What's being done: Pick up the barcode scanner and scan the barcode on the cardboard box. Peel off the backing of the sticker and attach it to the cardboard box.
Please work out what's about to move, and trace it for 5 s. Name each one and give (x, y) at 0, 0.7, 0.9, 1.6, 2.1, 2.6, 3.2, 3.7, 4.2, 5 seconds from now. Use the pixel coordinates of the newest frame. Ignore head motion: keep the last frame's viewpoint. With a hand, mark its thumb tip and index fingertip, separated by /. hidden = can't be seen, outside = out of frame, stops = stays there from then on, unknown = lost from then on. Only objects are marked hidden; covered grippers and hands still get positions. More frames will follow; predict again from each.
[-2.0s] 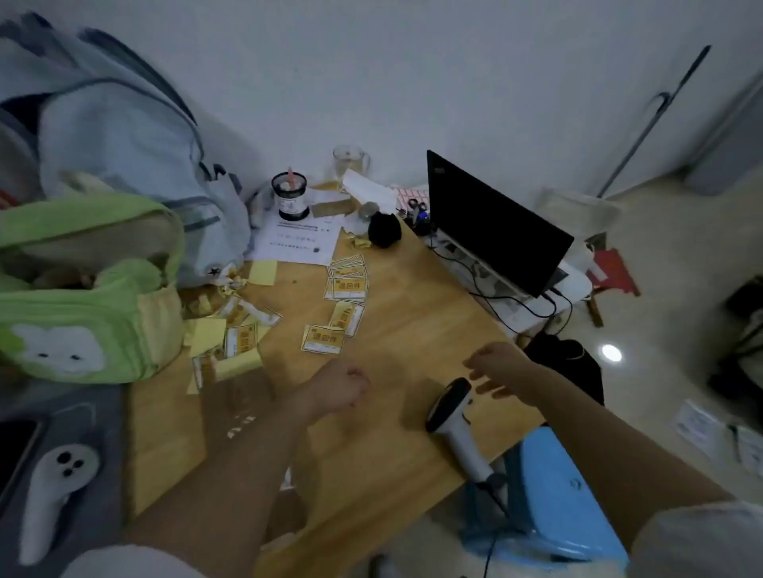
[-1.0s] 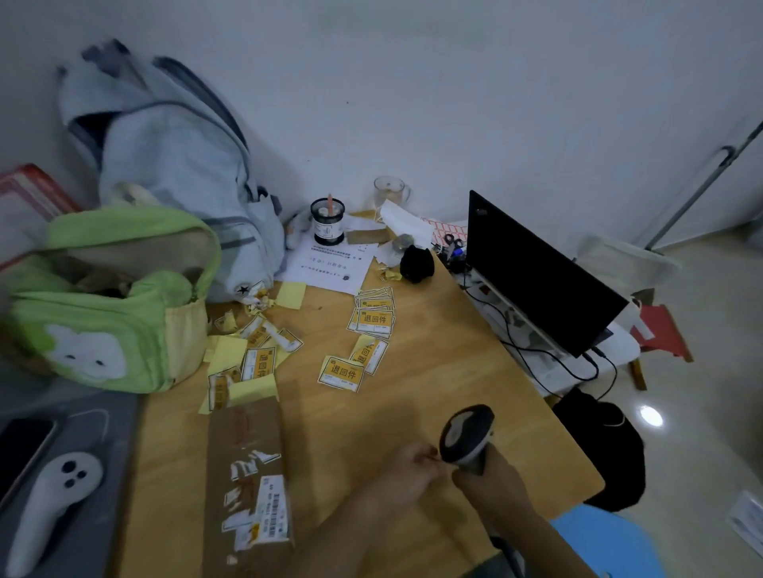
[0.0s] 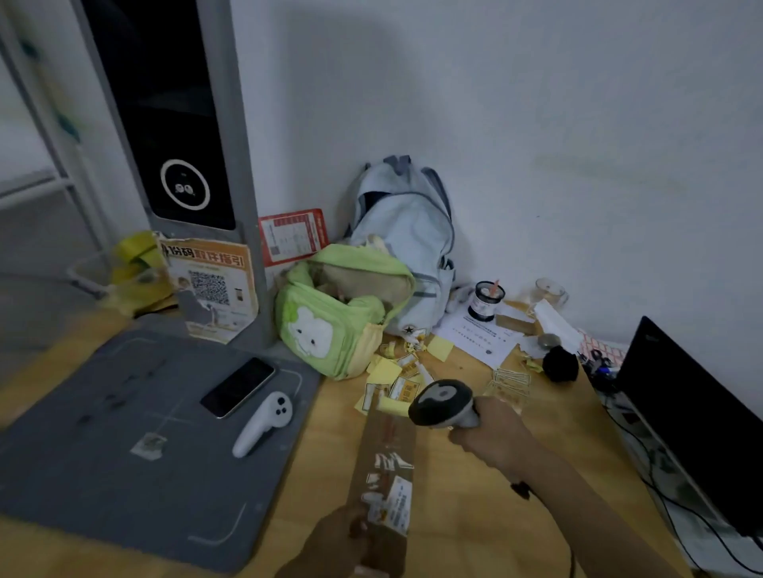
gray and black barcode scanner: (455, 411) (446, 463) (447, 477) (443, 489) (447, 482) (517, 525) (499, 547) (497, 560) stops
long brown cardboard box: (384, 489) (383, 491) (384, 490) (383, 491) (385, 490) (383, 489) (383, 491) (382, 492) (390, 470) (390, 470)
left hand: (365, 527)/(368, 510) (359, 567)/(363, 521) (358, 568)/(364, 521) (357, 571)/(364, 522) (359, 569)/(366, 520) (360, 576)/(364, 524) (359, 577)/(364, 519) (378, 543)/(384, 522) (397, 324)/(406, 324) (471, 308)/(478, 313)
right hand: (455, 435)/(462, 434) (448, 482)/(455, 479) (449, 497)/(455, 494) (452, 511)/(460, 509) (456, 504)/(462, 501) (511, 557)/(514, 535) (478, 570)/(497, 539) (487, 536)/(520, 523) (540, 355)/(535, 341) (564, 315)/(553, 307)

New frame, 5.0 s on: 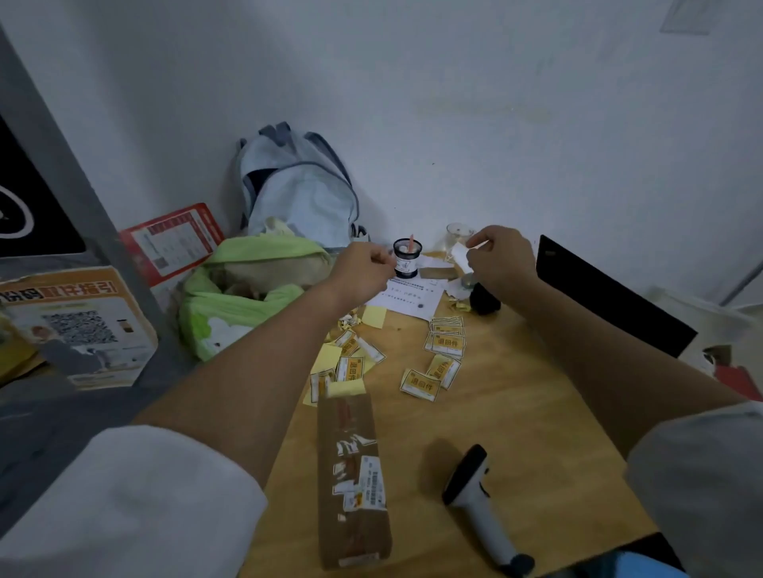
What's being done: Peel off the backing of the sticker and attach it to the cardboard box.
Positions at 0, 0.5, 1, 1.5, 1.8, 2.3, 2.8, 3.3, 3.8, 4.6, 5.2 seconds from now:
yellow and white printed sticker: (418, 385) (418, 385) (424, 387) (419, 404) (403, 353) (355, 261) (347, 197) (335, 156) (336, 153) (349, 150) (384, 221)
pale yellow sticker backing paper: hidden hidden hidden hidden hidden hidden hidden hidden hidden (329, 282) (412, 308)
left hand: (388, 270)/(395, 273) (424, 324)/(419, 321) (419, 374)/(414, 375) (404, 391)/(406, 384) (384, 343)/(396, 339) (332, 241)/(338, 238) (324, 158)/(323, 155) (311, 107)/(312, 109) (306, 124)/(309, 133) (298, 255)/(286, 259) (351, 226)/(358, 228)
right hand: (476, 253)/(464, 247) (431, 331)/(432, 338) (442, 378)/(443, 384) (432, 386)/(433, 391) (417, 337)/(417, 336) (368, 234)/(369, 226) (341, 129)/(347, 171) (316, 120)/(323, 119) (332, 123)/(327, 110) (356, 136)/(352, 120) (395, 211)/(386, 203)

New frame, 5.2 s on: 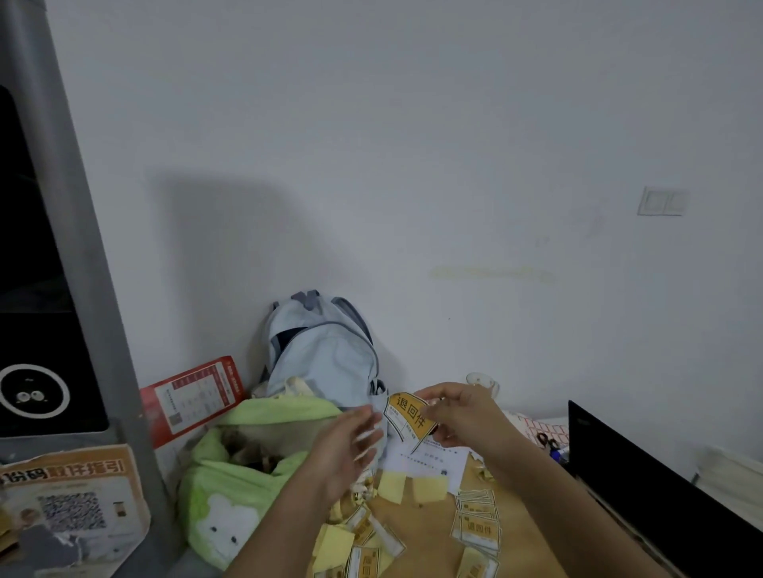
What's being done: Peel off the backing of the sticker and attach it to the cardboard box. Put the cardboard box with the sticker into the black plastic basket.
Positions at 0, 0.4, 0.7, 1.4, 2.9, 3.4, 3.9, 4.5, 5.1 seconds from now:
long brown cardboard box: outside outside outside outside outside outside (317, 564) (612, 514) hidden
yellow and white printed sticker: (409, 420) (375, 411) (373, 421) (365, 498) outside outside (340, 476) (624, 383) hidden
left hand: (374, 412)/(381, 412) (364, 401)/(363, 397) (353, 405)/(346, 410) (340, 493)/(339, 491) outside outside (340, 511)/(326, 462) (642, 441)/(590, 350) unknown
right hand: (420, 409)/(411, 400) (390, 426)/(386, 396) (399, 429)/(429, 380) (399, 503)/(386, 490) outside outside (341, 491)/(355, 487) (649, 464)/(699, 400) unknown

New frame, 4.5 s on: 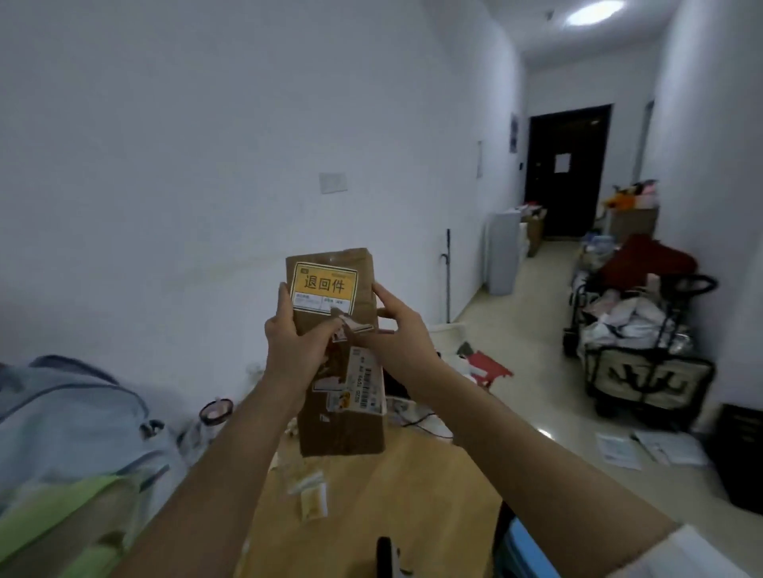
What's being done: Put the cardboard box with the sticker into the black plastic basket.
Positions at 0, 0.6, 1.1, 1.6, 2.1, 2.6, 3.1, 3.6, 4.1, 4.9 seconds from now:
long brown cardboard box: (337, 353) outside outside outside outside outside outside outside outside outside
yellow and white printed sticker: (324, 290) outside outside outside outside outside outside outside outside outside
left hand: (342, 315)/(307, 283) outside/(753, 259) outside outside outside outside outside outside outside outside
right hand: (346, 322)/(349, 279) outside outside outside outside outside outside outside outside outside

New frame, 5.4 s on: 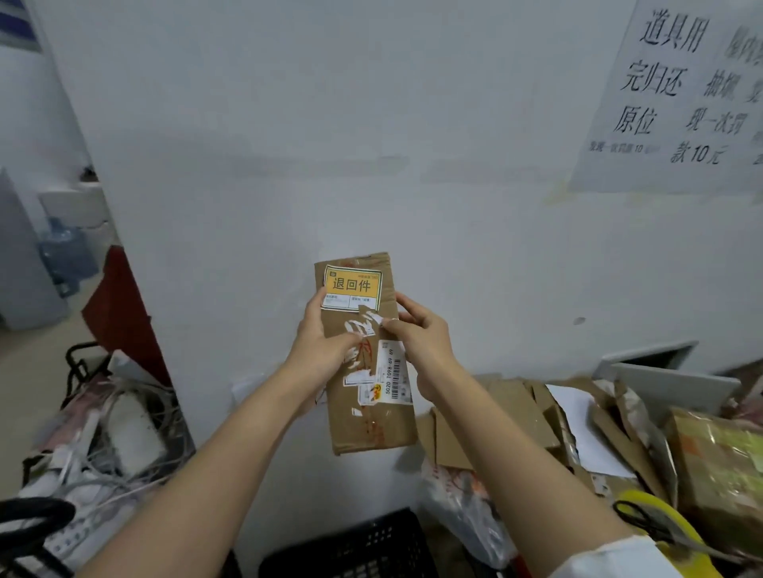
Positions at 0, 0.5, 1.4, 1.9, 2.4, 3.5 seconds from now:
long brown cardboard box: (365, 353) (346, 427) (347, 512) outside outside outside
yellow and white printed sticker: (352, 288) (332, 374) (334, 461) (312, 564) (322, 576) outside
left hand: (362, 333)/(329, 283) (325, 394)/(315, 378) (316, 472)/(317, 463) outside outside outside
right hand: (384, 321)/(390, 289) (362, 405)/(368, 373) (358, 481)/(368, 459) (334, 575)/(346, 558) outside outside

